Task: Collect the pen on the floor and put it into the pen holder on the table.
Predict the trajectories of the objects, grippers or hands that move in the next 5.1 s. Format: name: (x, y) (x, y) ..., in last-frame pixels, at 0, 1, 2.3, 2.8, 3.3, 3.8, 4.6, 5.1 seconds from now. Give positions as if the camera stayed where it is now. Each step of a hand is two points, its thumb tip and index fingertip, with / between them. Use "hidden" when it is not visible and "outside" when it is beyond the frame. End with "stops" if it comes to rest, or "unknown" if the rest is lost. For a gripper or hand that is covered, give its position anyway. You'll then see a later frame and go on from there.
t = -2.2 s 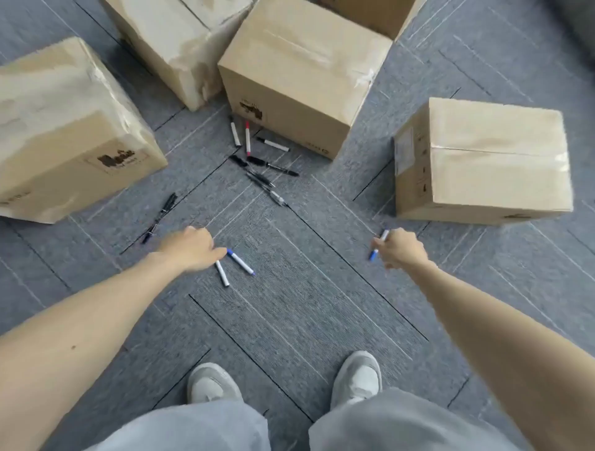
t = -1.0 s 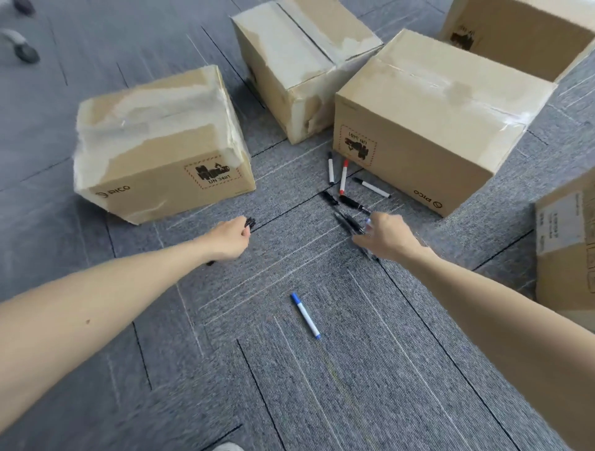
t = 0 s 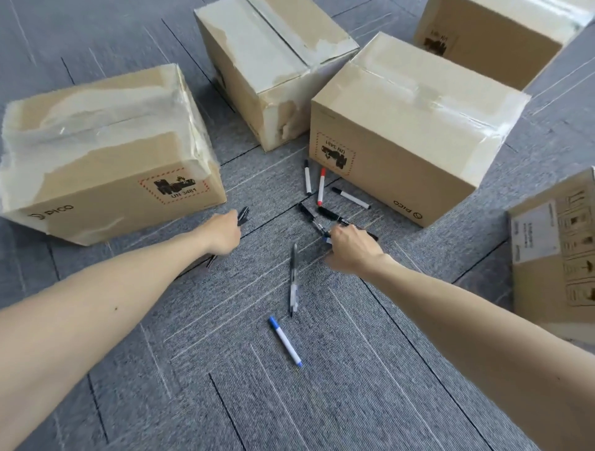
bunch of black pens: (229, 234) (238, 250) (293, 168) (304, 174) (235, 206) (223, 259) (295, 333) (304, 215)
bunch of markers and pens: (337, 238) (340, 188) (409, 230) (414, 229) (337, 186) (312, 183) (356, 227) (386, 196)
white marker with blue cap: (285, 341) (285, 341) (285, 341) (285, 341) (285, 341) (285, 341) (304, 270) (319, 212)
white marker with red cap: (322, 186) (322, 186) (322, 186) (322, 186) (322, 186) (314, 182) (348, 223) (374, 185)
white marker with black cap: (308, 178) (308, 178) (308, 178) (309, 172) (247, 196) hidden hidden hidden
left hand: (238, 225)/(233, 221) (252, 245)/(250, 247) (289, 182)/(285, 177) (306, 188)/(294, 189) (251, 211)/(251, 212) (237, 272)/(227, 272) (287, 331)/(287, 328) (324, 227)/(301, 238)
right hand: (342, 252)/(339, 247) (359, 195)/(350, 188) (391, 228)/(400, 243) (405, 238)/(416, 251) (321, 199)/(340, 206) (318, 191)/(326, 194) (342, 235)/(350, 247) (354, 193)/(353, 206)

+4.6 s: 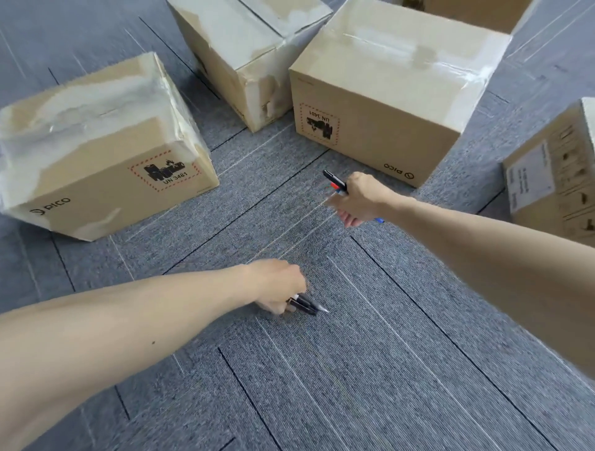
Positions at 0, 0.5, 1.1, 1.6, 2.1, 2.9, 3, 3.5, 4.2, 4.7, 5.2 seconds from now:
bunch of black pens: (297, 302) (288, 178) hidden hidden hidden hidden hidden hidden hidden hidden hidden
bunch of markers and pens: (346, 191) (366, 149) hidden hidden hidden hidden hidden hidden hidden hidden hidden
white marker with blue cap: (297, 235) (303, 173) hidden hidden hidden hidden hidden hidden hidden hidden hidden
white marker with red cap: (337, 188) (354, 139) hidden hidden hidden hidden hidden hidden hidden hidden hidden
left hand: (289, 300)/(289, 297) (310, 187)/(288, 200) unknown
right hand: (333, 201)/(343, 211) (335, 149)/(336, 163) unknown

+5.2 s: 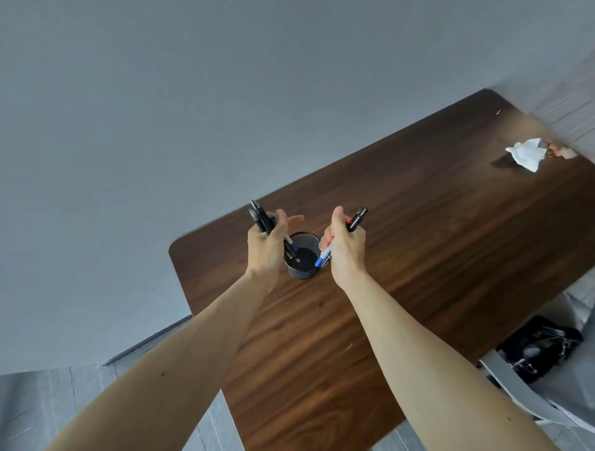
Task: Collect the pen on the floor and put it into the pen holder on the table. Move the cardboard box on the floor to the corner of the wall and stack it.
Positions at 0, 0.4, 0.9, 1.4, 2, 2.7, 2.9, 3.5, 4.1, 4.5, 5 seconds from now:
bunch of black pens: (271, 229) (278, 234) (293, 247) (294, 250) (260, 243) (220, 240) (220, 240) hidden hidden hidden hidden
bunch of markers and pens: (340, 237) (320, 234) (316, 236) (306, 245) (271, 239) (227, 233) (227, 233) hidden hidden hidden hidden
white marker with red cap: (343, 275) (320, 227) hidden hidden hidden hidden hidden hidden hidden hidden hidden
black mesh pen holder: (302, 256) (302, 256) (302, 256) (302, 256) (270, 248) (235, 241) (235, 241) (235, 241) hidden hidden hidden
left hand: (283, 211)/(289, 227) (290, 224)/(302, 226) (297, 230)/(296, 230) (288, 245)/(285, 240) (254, 254)/(247, 246) (198, 262)/(195, 257) (168, 276)/(169, 277) outside unknown
right hand: (335, 210)/(331, 232) (313, 215)/(305, 231) (305, 220)/(304, 221) (305, 238)/(314, 222) (278, 251)/(278, 238) (256, 238)/(254, 228) (228, 235)/(222, 234) outside unknown

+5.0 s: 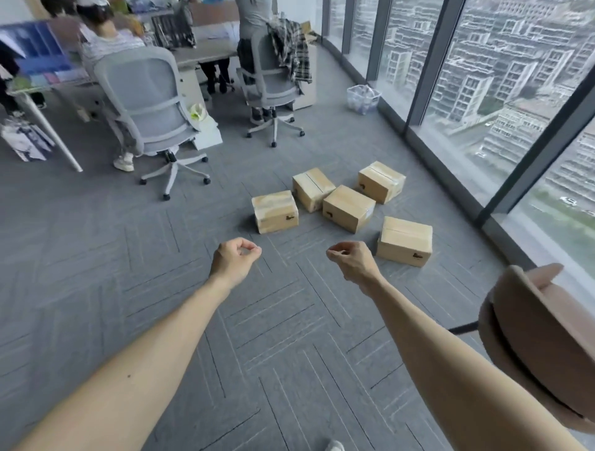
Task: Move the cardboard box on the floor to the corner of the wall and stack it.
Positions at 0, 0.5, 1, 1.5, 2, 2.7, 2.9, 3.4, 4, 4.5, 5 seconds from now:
worn cardboard box with wrinkled tape: (275, 211) (275, 211) (275, 211) (275, 211) (275, 211) (276, 210) (275, 210) (272, 178) (286, 119) (323, 109) (371, 155)
left hand: (260, 247)/(257, 252) (234, 176)/(233, 180) (247, 143)/(247, 146) (255, 145)/(255, 147) (257, 186)/(256, 188) (261, 209)/(254, 211) (261, 204)/(253, 211) (256, 170)/(250, 173) (266, 103)/(255, 106) (308, 87)/(304, 88) (371, 120)/(383, 122)
right hand: (328, 250)/(326, 254) (277, 175)/(277, 182) (281, 144)/(282, 150) (287, 145)/(286, 148) (283, 182)/(284, 184) (286, 203)/(295, 203) (284, 202)/(294, 203) (283, 170)/(295, 174) (300, 110)/(313, 116) (335, 102)/(347, 112) (366, 153)/(366, 176)

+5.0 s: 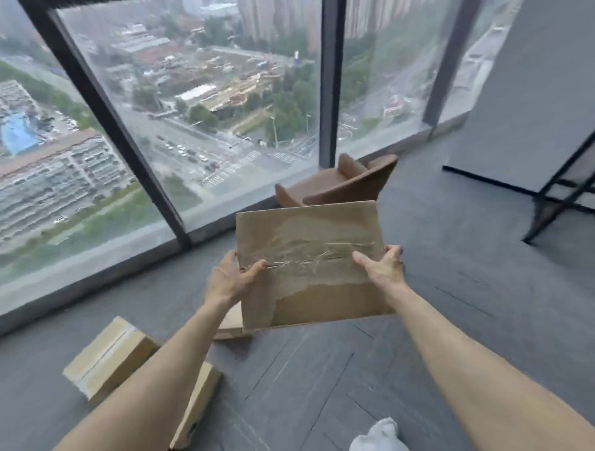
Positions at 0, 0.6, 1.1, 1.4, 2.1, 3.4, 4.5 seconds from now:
worn cardboard box with wrinkled tape: (313, 264) (501, 204) (505, 147) (517, 130) (524, 107) (480, 166) (474, 172)
left hand: (266, 260)/(247, 253) (467, 179)/(446, 176) (482, 123)/(466, 123) (497, 108)/(482, 110) (508, 91)/(494, 96) (470, 154)/(464, 155) (462, 162)/(455, 162)
right hand: (353, 251)/(383, 249) (555, 206)/(583, 219) (545, 145)/(567, 157) (553, 125)/(573, 136) (553, 100)/(567, 107) (501, 164)/(503, 169) (494, 168)/(500, 173)

